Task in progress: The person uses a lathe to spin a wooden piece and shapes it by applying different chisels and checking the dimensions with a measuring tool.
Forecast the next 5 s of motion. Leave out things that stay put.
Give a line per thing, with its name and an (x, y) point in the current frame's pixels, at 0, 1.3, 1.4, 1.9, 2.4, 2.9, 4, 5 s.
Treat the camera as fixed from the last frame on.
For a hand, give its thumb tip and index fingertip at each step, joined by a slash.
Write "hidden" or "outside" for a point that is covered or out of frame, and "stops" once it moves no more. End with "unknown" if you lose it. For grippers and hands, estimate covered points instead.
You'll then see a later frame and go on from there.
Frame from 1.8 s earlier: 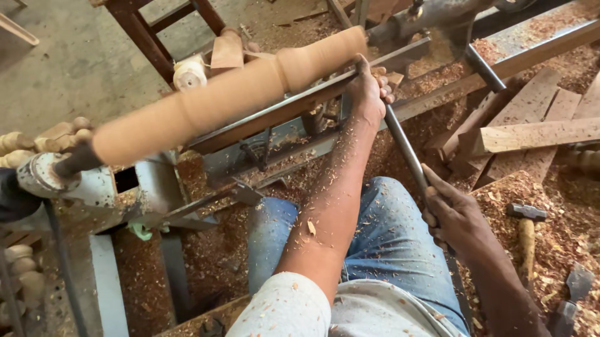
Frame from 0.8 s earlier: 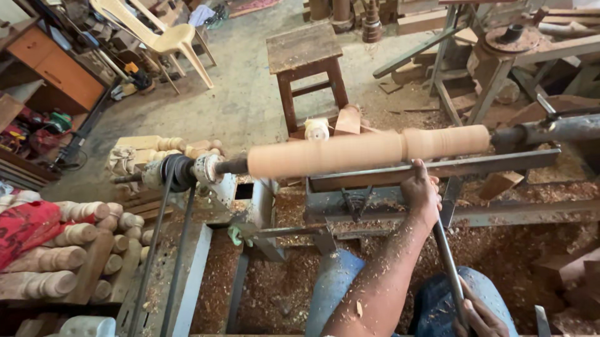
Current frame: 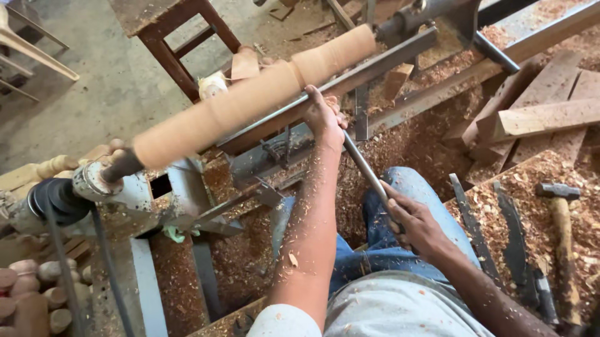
long round steel gouge: (366, 170) (365, 172) (370, 170) (370, 168) (358, 172) (381, 165) (368, 169) (371, 170)
left hand: (307, 85)/(330, 103) (326, 78)/(346, 98) (331, 77)/(350, 96) (323, 80)/(346, 95) (316, 79)/(336, 97) (342, 74)/(364, 90) (321, 82)/(343, 97) (332, 81)/(354, 92)
right hand: (390, 204)/(382, 183) (384, 207)/(373, 190) (389, 206)/(378, 189) (392, 205)/(385, 187) (377, 208)/(368, 191) (396, 205)/(391, 187) (388, 206)/(379, 187) (389, 209)/(382, 187)

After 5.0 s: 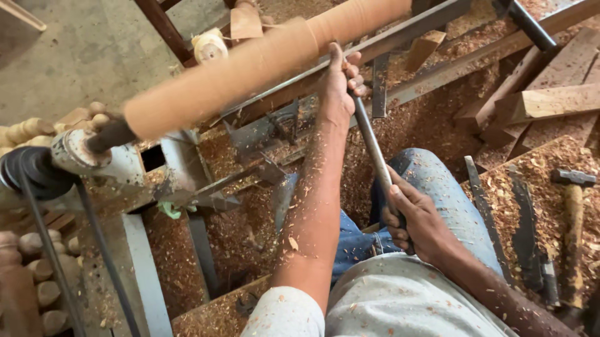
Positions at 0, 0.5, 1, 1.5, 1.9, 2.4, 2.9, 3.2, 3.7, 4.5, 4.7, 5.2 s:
long round steel gouge: (372, 147) (367, 144) (362, 147) (359, 145) (370, 146) (375, 148) (388, 144) (400, 138) (434, 133) (436, 100) (421, 100) (389, 114)
left hand: (332, 46)/(356, 59) (313, 54)/(347, 62) (319, 57)/(347, 64) (315, 58)/(345, 64) (313, 57)/(340, 71) (312, 57)/(340, 73) (307, 65)/(336, 80) (312, 57)/(342, 74) (337, 47)/(367, 65) (370, 20)/(400, 40) (360, 23)/(392, 40) (351, 23)/(380, 40)
right hand: (391, 191)/(384, 166) (389, 192)/(380, 167) (381, 197)/(374, 172) (375, 198)/(369, 172) (383, 196)/(366, 177) (394, 195)/(370, 181) (392, 198)/(373, 184) (400, 197)/(377, 182) (434, 189)/(408, 173) (463, 150)/(444, 153) (461, 148)/(449, 158) (435, 153)/(415, 155)

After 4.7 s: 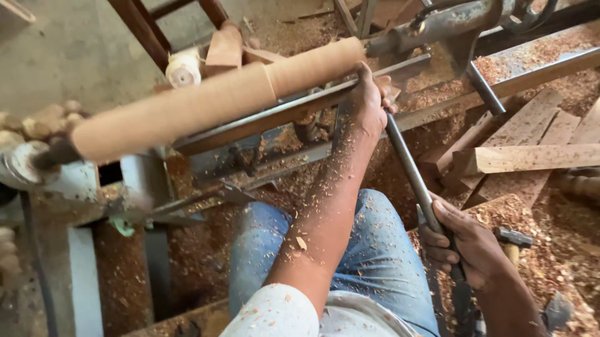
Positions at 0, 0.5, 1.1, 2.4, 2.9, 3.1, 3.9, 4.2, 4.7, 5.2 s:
long round steel gouge: (407, 161) (392, 164) (369, 169) (438, 210) (489, 264) (499, 254) stops
wide flat dark chisel: hidden hidden hidden (422, 274) (422, 274) (422, 274) (422, 274) (422, 287) (362, 146) (427, 177)
left hand: (358, 60)/(386, 82) (349, 59)/(375, 80) (329, 67)/(354, 87) (389, 91)/(364, 78) (341, 102)/(322, 94) (348, 96)/(328, 93) (257, 177)/(264, 184) (259, 169)/(268, 176) (319, 196)/(321, 202) (396, 113)/(410, 123)
right hand: (439, 204)/(426, 212) (414, 208)/(394, 206) (387, 218)/(365, 202) (450, 285)/(444, 294) (490, 302)/(504, 325) (499, 269)/(502, 289) (430, 262)/(437, 266) (401, 235)/(406, 233) (360, 152)/(374, 142) (464, 218)/(459, 186)

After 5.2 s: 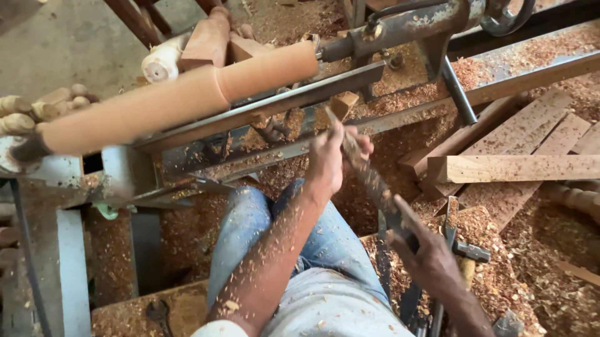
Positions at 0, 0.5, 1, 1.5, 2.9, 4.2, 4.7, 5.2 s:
wide flat dark chisel: (377, 187) (386, 128) (388, 129) (369, 165) (338, 169) (335, 167) (377, 156) (373, 161)
left hand: (335, 122)/(353, 132) (329, 76)/(347, 84) (326, 83)/(342, 89) (310, 79)/(336, 91) (316, 70)/(331, 90) (316, 70)/(326, 83) (307, 76)/(329, 88) (313, 74)/(333, 86)
right hand: (392, 238)/(398, 202) (420, 167)/(420, 137) (423, 163)/(420, 134) (379, 189)/(380, 152) (328, 203)/(346, 165) (325, 203)/(344, 163) (382, 186)/(381, 147) (377, 185)/(381, 147)

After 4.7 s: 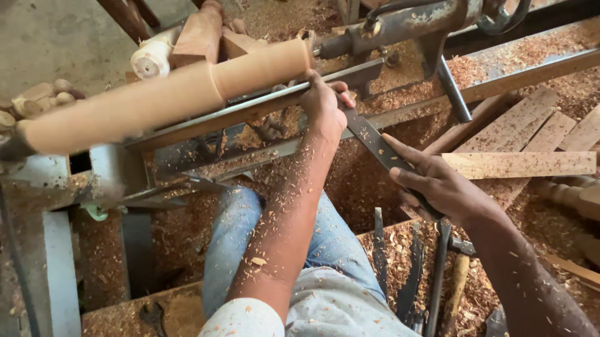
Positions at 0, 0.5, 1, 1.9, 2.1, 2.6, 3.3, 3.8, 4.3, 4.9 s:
wide flat dark chisel: (378, 147) (374, 150) (374, 149) (375, 153) (379, 147) (388, 137) (364, 159) (357, 161) (390, 134) (350, 168)
left hand: (308, 68)/(329, 79) (314, 65)/(333, 78) (313, 66)/(332, 80) (315, 64)/(331, 76) (313, 66)/(334, 79) (308, 73)/(330, 81) (307, 76)/(336, 91) (307, 77)/(329, 90) (303, 81)/(340, 85) (303, 81)/(330, 94)
right hand: (389, 173)/(385, 136) (383, 172)/(385, 136) (382, 170)/(384, 136) (380, 175)/(383, 141) (387, 168)/(386, 134) (407, 160)/(396, 128) (373, 182)/(375, 146) (361, 184)/(368, 150) (416, 151)/(394, 123) (353, 198)/(359, 158)

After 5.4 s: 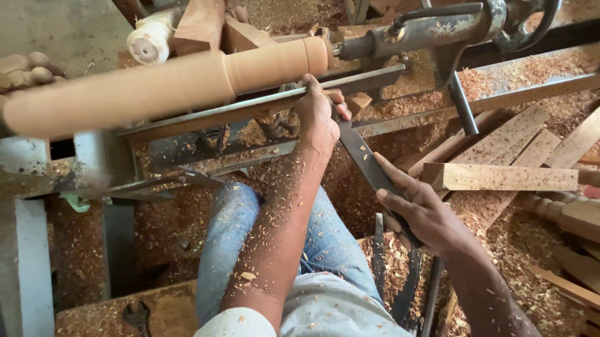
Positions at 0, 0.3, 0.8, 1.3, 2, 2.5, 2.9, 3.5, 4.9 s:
wide flat dark chisel: (367, 161) (367, 162) (364, 158) (363, 162) (341, 170) (364, 164) (333, 173) (372, 161) (371, 167)
left hand: (305, 72)/(328, 88) (305, 75)/(327, 88) (306, 74)/(327, 89) (308, 71)/(327, 85) (310, 69)/(333, 96) (312, 75)/(333, 90) (326, 70)/(346, 96) (311, 72)/(331, 84) (334, 66)/(354, 88)
right hand: (376, 192)/(378, 154) (376, 192)/(378, 155) (377, 191)/(379, 154) (373, 192)/(376, 154) (337, 208)/(352, 166) (370, 197)/(375, 160) (328, 214)/(349, 167) (382, 191)/(381, 152) (378, 200)/(387, 159)

